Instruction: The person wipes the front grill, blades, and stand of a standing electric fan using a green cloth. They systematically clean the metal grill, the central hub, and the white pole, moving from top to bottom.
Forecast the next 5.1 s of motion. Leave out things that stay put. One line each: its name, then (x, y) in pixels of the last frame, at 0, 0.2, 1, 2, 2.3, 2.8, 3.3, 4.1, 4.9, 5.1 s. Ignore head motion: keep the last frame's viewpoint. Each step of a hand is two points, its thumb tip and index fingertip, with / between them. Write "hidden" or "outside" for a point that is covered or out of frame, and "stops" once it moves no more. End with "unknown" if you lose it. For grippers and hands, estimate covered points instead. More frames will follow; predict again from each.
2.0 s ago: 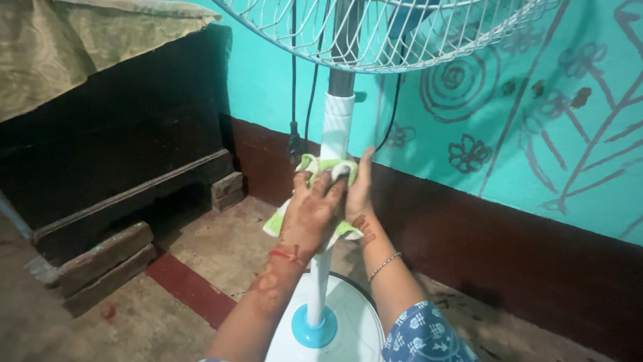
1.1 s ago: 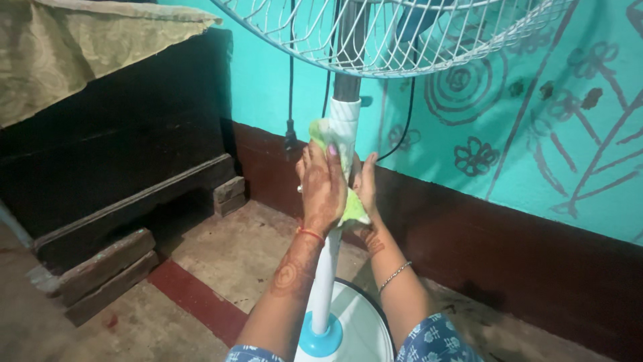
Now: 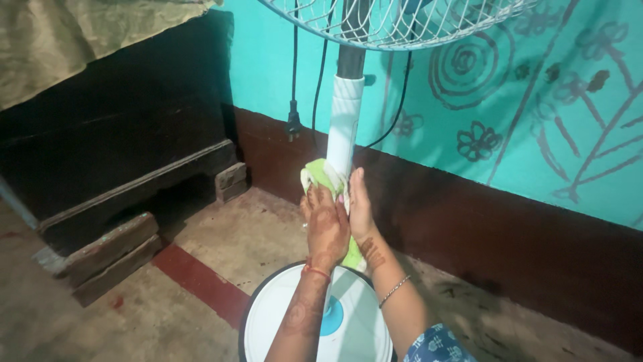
green and white cloth: (328, 186) (330, 195) (371, 130) (355, 183) (353, 172) (339, 172) (340, 182) (344, 198) (342, 220) (344, 228)
left hand: (340, 201)/(324, 180) (338, 216)/(332, 187) (333, 196)/(323, 180) (331, 199)/(328, 181) (341, 218)/(334, 183) (334, 224)/(335, 195) (330, 202)/(307, 174) (334, 224)/(329, 202) (332, 246)/(328, 228) (335, 254)/(329, 234)
right hand: (362, 170)/(336, 160) (361, 200)/(348, 176) (385, 105)/(409, 86) (367, 145)/(345, 149) (370, 122)/(358, 117) (332, 152)/(338, 138) (331, 167)/(340, 152) (329, 188)/(346, 173) (325, 214)/(343, 200) (328, 220)/(346, 206)

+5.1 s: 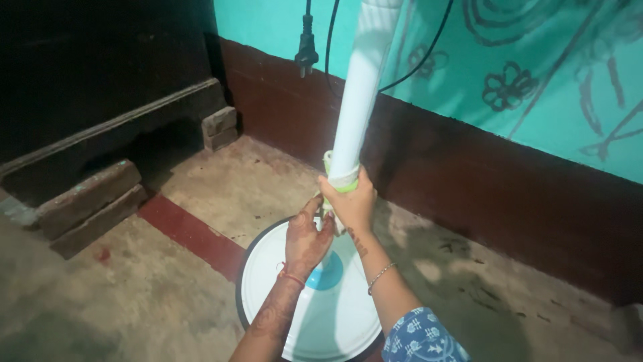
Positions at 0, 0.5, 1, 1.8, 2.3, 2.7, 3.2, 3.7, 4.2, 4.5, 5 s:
green and white cloth: (340, 187) (344, 206) (372, 210) (327, 266) (306, 235) (308, 214) (295, 211) (345, 191) (339, 206) (331, 216) (322, 229)
left hand: (329, 215)/(322, 194) (336, 229)/(326, 214) (354, 236)/(346, 225) (316, 259)/(312, 247) (294, 242)/(289, 229) (300, 220)/(305, 203) (276, 210)/(289, 204) (358, 193)/(319, 162) (353, 217)/(317, 180) (349, 229)/(315, 192) (342, 249)/(312, 213)
right hand: (321, 179)/(341, 164) (326, 199)/(343, 184) (367, 211)/(368, 204) (399, 324)/(375, 306) (382, 334)/(368, 326) (373, 184)/(358, 175) (347, 178)/(335, 171) (381, 182)/(347, 176) (384, 183)/(338, 181) (339, 193)/(336, 182) (326, 197)/(332, 189)

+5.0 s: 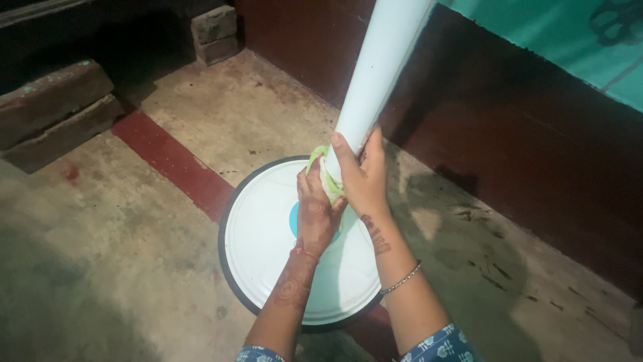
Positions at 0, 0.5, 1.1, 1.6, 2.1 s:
green and white cloth: (327, 175) (321, 195) (315, 184) (308, 203) (295, 217)
left hand: (346, 200)/(317, 153) (329, 211)/(311, 170) (339, 212)/(313, 169) (333, 222)/(311, 188) (322, 238)/(304, 210)
right hand: (337, 137)/(346, 127) (335, 134)/(348, 120) (326, 163)/(333, 159) stops

